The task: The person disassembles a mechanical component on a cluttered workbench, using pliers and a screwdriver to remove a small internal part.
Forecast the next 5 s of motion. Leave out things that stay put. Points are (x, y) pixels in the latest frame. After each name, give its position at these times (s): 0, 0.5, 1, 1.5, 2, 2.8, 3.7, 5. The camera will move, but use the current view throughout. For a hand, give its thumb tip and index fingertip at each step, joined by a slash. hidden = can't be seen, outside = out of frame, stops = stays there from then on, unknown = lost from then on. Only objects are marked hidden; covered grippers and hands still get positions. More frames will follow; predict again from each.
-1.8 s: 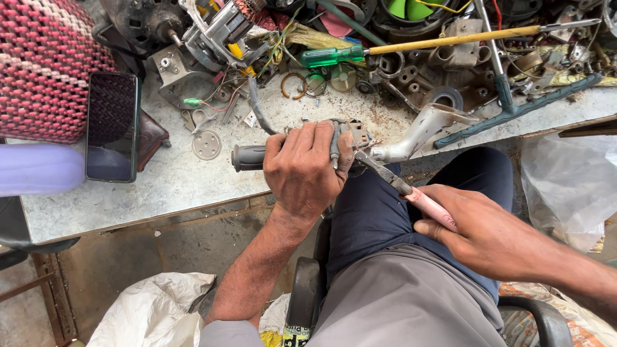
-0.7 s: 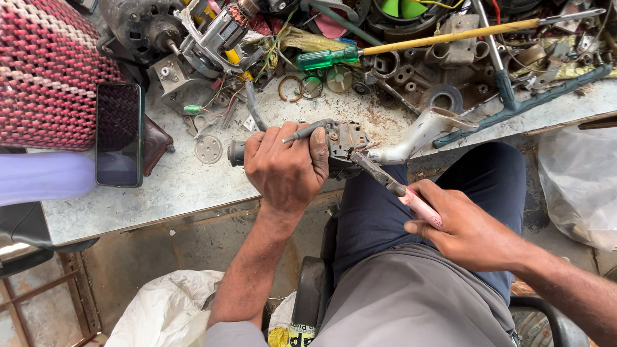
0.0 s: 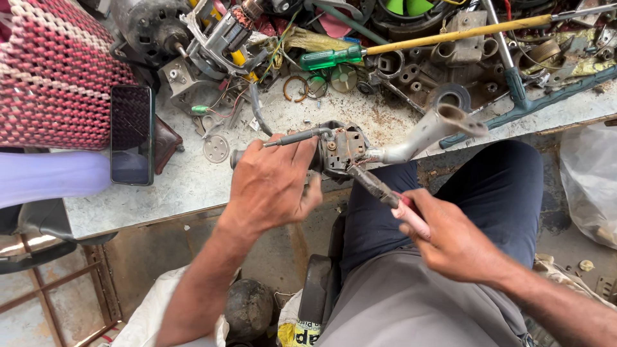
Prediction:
pliers with pink and red handles: (393, 201) (399, 193) (410, 172) (416, 155) (412, 177) (401, 190) (412, 192) (407, 180)
left hand: (318, 166)/(309, 139) (358, 181)/(315, 128) (357, 184)/(322, 128) (359, 180)/(324, 122) (358, 183)/(325, 120) (354, 180)/(327, 122) (358, 187)/(330, 130) (350, 185)/(324, 125)
right hand: (405, 228)/(401, 204) (411, 221)/(408, 196) (414, 192)/(443, 158) (426, 170)/(475, 128) (419, 215)/(429, 200) (405, 226)/(399, 194) (417, 220)/(412, 190) (408, 214)/(409, 186)

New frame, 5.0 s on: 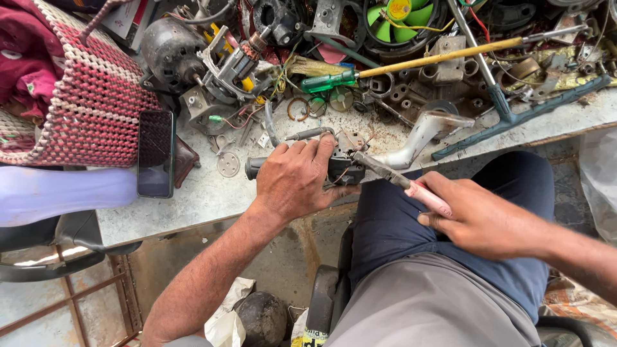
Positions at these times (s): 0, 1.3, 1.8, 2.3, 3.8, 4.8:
pliers with pink and red handles: (409, 185) (414, 186) (412, 189) (397, 173) (410, 180) (416, 180)
thin strand of wire: (340, 177) (352, 159) (355, 152) hidden hidden (215, 175)
left hand: (354, 192)/(327, 137) (349, 173)/(334, 141) (346, 168)/(340, 150) (338, 164)/(318, 140) (287, 194)/(287, 113) (342, 192)/(308, 151)
right hand: (411, 217)/(411, 191) (431, 214)/(426, 185) (433, 217)/(420, 187) (415, 206)/(405, 160) (415, 214)/(405, 173) (416, 210)/(408, 188)

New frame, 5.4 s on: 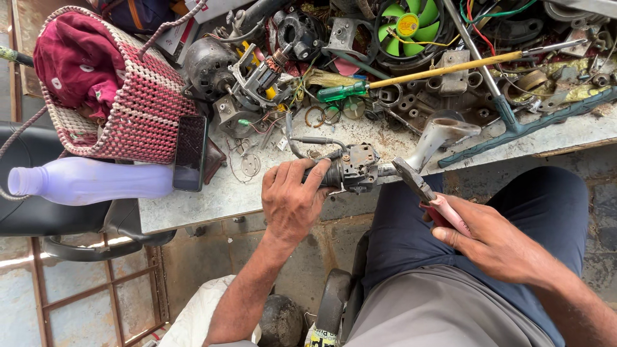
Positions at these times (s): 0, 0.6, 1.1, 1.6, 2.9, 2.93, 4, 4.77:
motorcycle handlebar with black grip and switch housing: (359, 167) (357, 164) (349, 161) (351, 162) (336, 156) stops
pliers with pink and red handles: (431, 198) (423, 203) (427, 197) (425, 198) (566, 61) (567, 59) (574, 66) (574, 66)
long screwdriver with yellow shaft and green handle: (447, 69) (447, 69) (447, 69) (447, 69) (447, 69) (447, 69) (414, 70) (598, 14)
left hand: (327, 187)/(325, 160) (372, 192)/(335, 150) (370, 177)/(326, 152) (358, 193)/(320, 137) (354, 188)/(312, 134) (354, 188)/(312, 134) stops
right hand: (429, 227)/(426, 212) (422, 233)/(416, 213) (424, 226)/(420, 206) (422, 226)/(420, 209) (595, 82)/outside (596, 79)/outside (357, 90)/(339, 80) (608, 43)/outside

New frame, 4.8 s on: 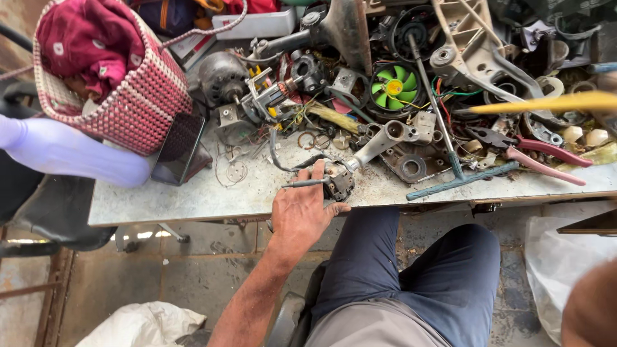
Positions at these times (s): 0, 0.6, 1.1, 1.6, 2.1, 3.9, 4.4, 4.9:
long screwdriver with yellow shaft and green handle: (569, 102) (478, 221) (451, 206) (439, 226) (411, 214) (498, 250) (488, 264) (469, 207)
left hand: (348, 210)/(315, 159) (352, 199)/(317, 161) (352, 197)/(318, 161) (348, 193)/(320, 161) (355, 206)/(317, 158) (355, 217)/(361, 173) stops
right hand: (559, 130)/(575, 86) (543, 224)/(555, 219) (518, 206)/(518, 208) (518, 252)/(520, 235) (496, 234)/(492, 223) outside (527, 240)/(520, 252) (552, 192)/(542, 200)

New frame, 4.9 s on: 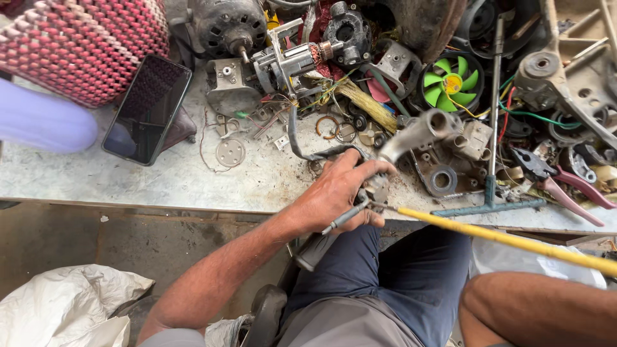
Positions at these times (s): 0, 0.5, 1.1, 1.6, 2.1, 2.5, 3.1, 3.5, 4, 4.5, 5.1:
motorcycle handlebar with black grip and switch housing: (372, 187) (370, 180) (374, 175) (371, 173) (373, 181) (376, 190) (382, 191) (380, 189) stops
long screwdriver with yellow shaft and green handle: (516, 242) (548, 189) (567, 179) (579, 165) (590, 172) (573, 158) (572, 157) (569, 157) (580, 155) (579, 169) (572, 150)
left hand: (381, 232)/(395, 175) (386, 218)/(390, 162) (389, 213)/(388, 155) (387, 207)/(384, 151) (389, 211)/(370, 153) (373, 201)/(376, 189) (367, 201)/(378, 188) (363, 197)/(375, 186) stops
right hand: (597, 234)/(580, 239) outside outside outside outside (600, 174)/(616, 151) (592, 175)/(578, 148) (580, 176)/(568, 141) (577, 174)/(573, 156) (578, 193)/(572, 158) (586, 168)/(544, 143)

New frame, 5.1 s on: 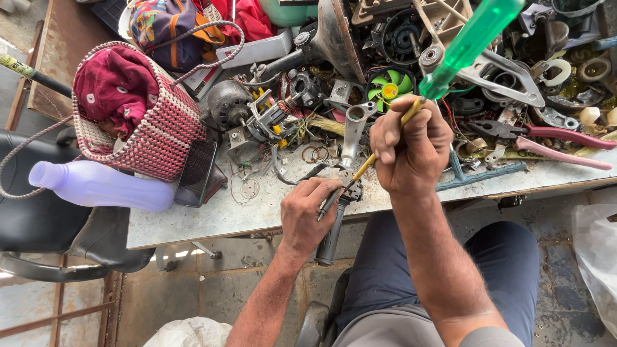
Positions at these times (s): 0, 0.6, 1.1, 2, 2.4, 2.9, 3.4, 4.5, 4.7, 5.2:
long screwdriver with yellow shaft and green handle: (415, 109) (441, 117) (430, 132) (423, 115) (423, 109) (423, 109) (420, 111) (416, 115) (415, 107) (426, 126)
right hand: (429, 117)/(397, 112) (458, 133)/(492, 65) (493, 91)/(573, 52) (493, 71)/(551, 48) (487, 66)/(539, 44) (480, 66)/(518, 48) (467, 71)/(496, 55) (509, 27)/(490, 32) (497, 25)/(474, 27) (608, 26)/(550, 22)

